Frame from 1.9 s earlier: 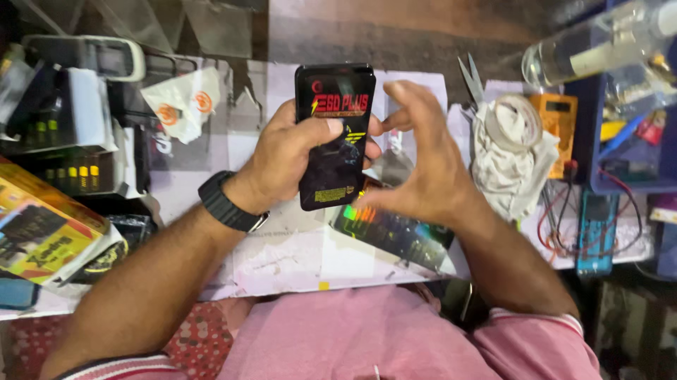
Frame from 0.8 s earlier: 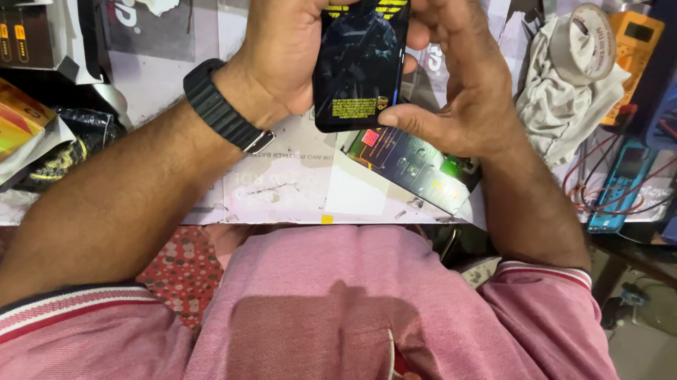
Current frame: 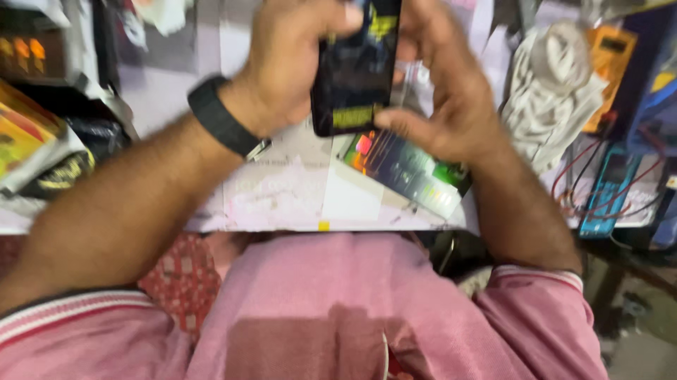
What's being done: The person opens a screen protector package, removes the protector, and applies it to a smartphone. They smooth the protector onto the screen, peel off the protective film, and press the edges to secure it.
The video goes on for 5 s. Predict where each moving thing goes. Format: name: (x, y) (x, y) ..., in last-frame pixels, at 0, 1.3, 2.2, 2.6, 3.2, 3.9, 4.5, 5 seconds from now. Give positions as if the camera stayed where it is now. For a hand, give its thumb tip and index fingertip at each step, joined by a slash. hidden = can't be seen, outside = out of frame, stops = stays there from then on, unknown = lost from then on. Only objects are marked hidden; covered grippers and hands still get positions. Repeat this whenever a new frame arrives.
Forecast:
black smartphone: (357, 58) (374, 66) (376, 26) (332, 46) (335, 43) (290, 52) (221, 16) outside
black ESD Plus screen protector: (358, 55) (370, 66) (368, 27) (333, 41) (336, 38) (328, 55) (449, 84) (530, 104)
left hand: (348, 15)/(391, 6) (368, 72)/(415, 42) (362, 11)/(406, 26) outside outside outside outside (373, 125)/(402, 65)
right hand: (376, 124)/(415, 4) (387, 91)/(417, 9) (389, 64)/outside (349, 140)/outside (344, 135)/outside (395, 11)/(396, 16) unknown

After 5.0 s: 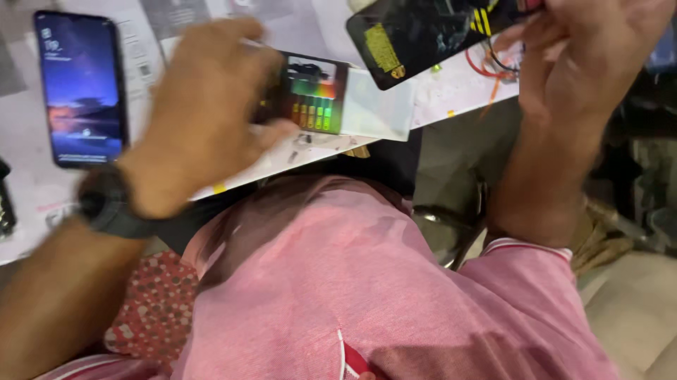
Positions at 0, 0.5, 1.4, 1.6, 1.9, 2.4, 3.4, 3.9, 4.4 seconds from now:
black ESD Plus screen protector: (444, 26) (494, 43) (464, 50) (474, 40) (450, 57) (468, 14) (387, 34) (368, 7) outside
black holographic screen protector box: (291, 92) (228, 85) (269, 84) (260, 82) (241, 97) (206, 61) (261, 114) stops
white paper sleeve: (255, 204) (255, 204) (255, 204) (255, 204) (255, 204) (255, 204) (255, 204) (255, 204) (188, 109)
left hand: (281, 128)/(269, 63) (351, 138)/(373, 69) (295, 146)/(310, 51) (302, 136)/(314, 52) (289, 138)/(284, 60) (274, 93)/(246, 6) (175, 65)/(164, 52) (185, 60)/(152, 2) (176, 54)/(142, 21)
right hand: outside (581, 36)/(584, 31) (536, 46)/(561, 31) (541, 42)/(574, 18) (516, 68)/(550, 30) (524, 42)/(554, 6) (461, 40)/(486, 3) (449, 18)/outside (455, 12)/outside

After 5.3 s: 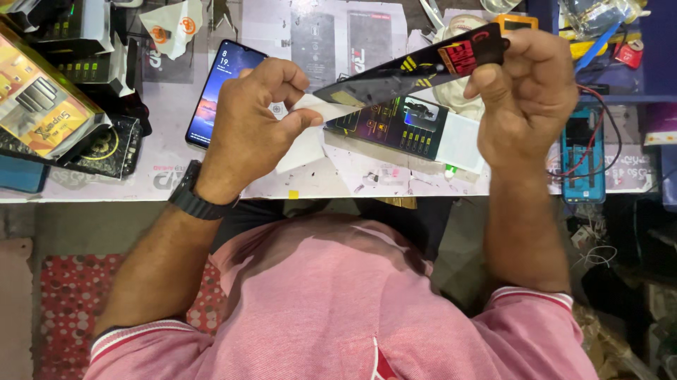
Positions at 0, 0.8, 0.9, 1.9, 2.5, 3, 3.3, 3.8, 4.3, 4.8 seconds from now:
black ESD Plus screen protector: (413, 72) (371, 52) (369, 48) (375, 56) hidden hidden hidden hidden hidden hidden
black holographic screen protector box: (389, 121) (389, 121) (389, 121) (389, 121) (389, 121) (405, 99) (416, 101) (421, 104) (498, 93) (420, 104)
white paper sleeve: (307, 132) (321, 124) (327, 111) (357, 81) (380, 74) (530, 119) (494, 137) (492, 130) (665, 82) (438, 81)
left hand: (319, 117)/(303, 87) (333, 84)/(322, 59) (343, 84)/(322, 39) (354, 108)/(334, 16) (379, 97)/(365, 4) (390, 151)/(416, 85) (399, 144)/(428, 87) (402, 146)/(430, 90) (434, 128)/(438, 45) (418, 140)/(417, 42)
right hand: (483, 71)/(506, 47) (430, 28)/(436, 19) (431, 27)/(437, 24) (405, 54)/(413, 25) (378, 79)/(377, 65) (571, 142)/(602, 127) (522, 162)/(541, 146) (500, 147)/(513, 126) (446, 117)/(496, 62) (455, 96)/(452, 56)

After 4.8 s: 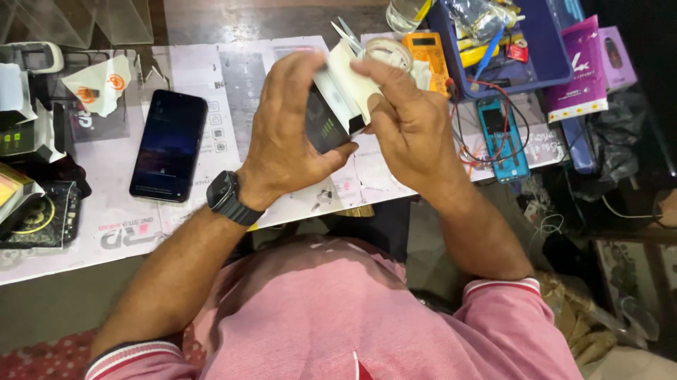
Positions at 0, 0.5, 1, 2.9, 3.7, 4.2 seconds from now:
black holographic screen protector box: (331, 114) (329, 103) (333, 102) (299, 59) stops
yellow and red Super X box: hidden hidden hidden (100, 124) (319, 99) (355, 103)
left hand: (351, 148)/(322, 58) (356, 140)/(311, 50) (359, 140)/(306, 47) (29, 50)/(77, 53) (335, 114)/(311, 83) (358, 116)/(357, 119)
right hand: (371, 101)/(358, 66) (350, 112)/(360, 83) (356, 97)/(357, 80) (249, 180)/(239, 94) (327, 84)/(334, 39) (366, 115)/(396, 75)

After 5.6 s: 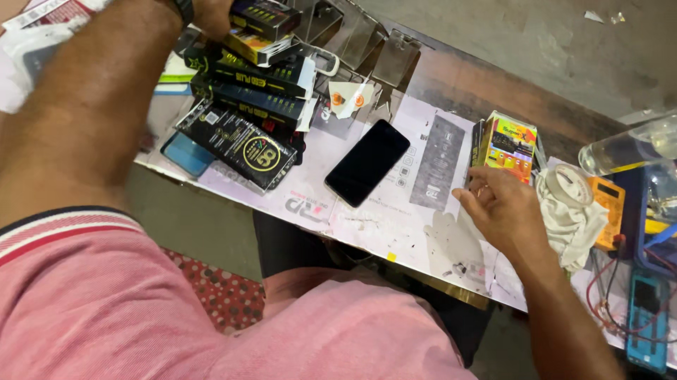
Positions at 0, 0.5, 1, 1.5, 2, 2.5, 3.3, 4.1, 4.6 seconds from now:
black holographic screen protector box: hidden (253, 5) (489, 221) (557, 224) (540, 223) (539, 187) (552, 202) (507, 211) (513, 208)
white paper sleeve: hidden hidden hidden hidden hidden (477, 200) (477, 205) (478, 212) (471, 228)
right hand: (457, 192)/(473, 173) (455, 200)/(473, 175) (440, 216)/(453, 190) (486, 234)/(509, 179) (489, 223)/(507, 181) (489, 208)/(470, 202) (478, 208)/(472, 190) (507, 222)/(497, 220) (481, 225)/(473, 234)

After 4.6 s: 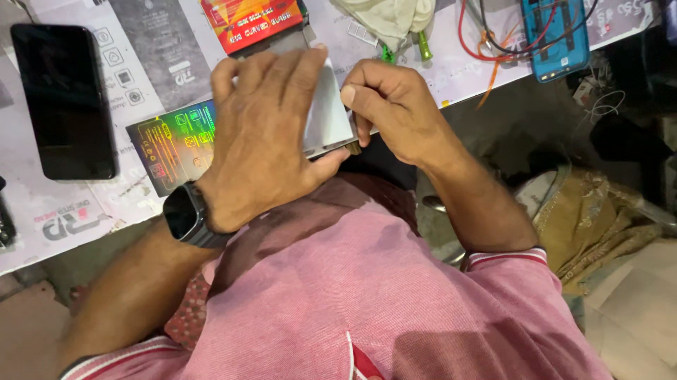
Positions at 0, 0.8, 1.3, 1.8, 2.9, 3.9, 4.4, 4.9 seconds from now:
black smartphone: (64, 102) (64, 102) (64, 102) (64, 102) (116, 122) (224, 155) stops
black holographic screen protector box: (206, 142) (195, 120) (231, 138) (244, 92) (375, 7) stops
white paper sleeve: (328, 111) (322, 92) (331, 110) outside (224, 101) (209, 63) (205, 151) (128, 153)
black ESD Plus screen protector: hidden (350, 83) (363, 90) outside (235, 80) (223, 47) (225, 92) (266, 101)
left hand: (337, 153)/(314, 49) (330, 138)/(312, 34) (279, 169)/(269, 79) (294, 135)/(271, 19) (193, 142)/(132, 129) (111, 142)/(86, 133) (236, 197)/(145, 128) (165, 175)/(85, 155)
right hand: (345, 91)/(348, 108) (369, 76)/(369, 93) (352, 98)/(368, 73) (625, 22)/outside (251, 28)/outside outside (223, 69)/(222, 66) (258, 37)/(244, 24)

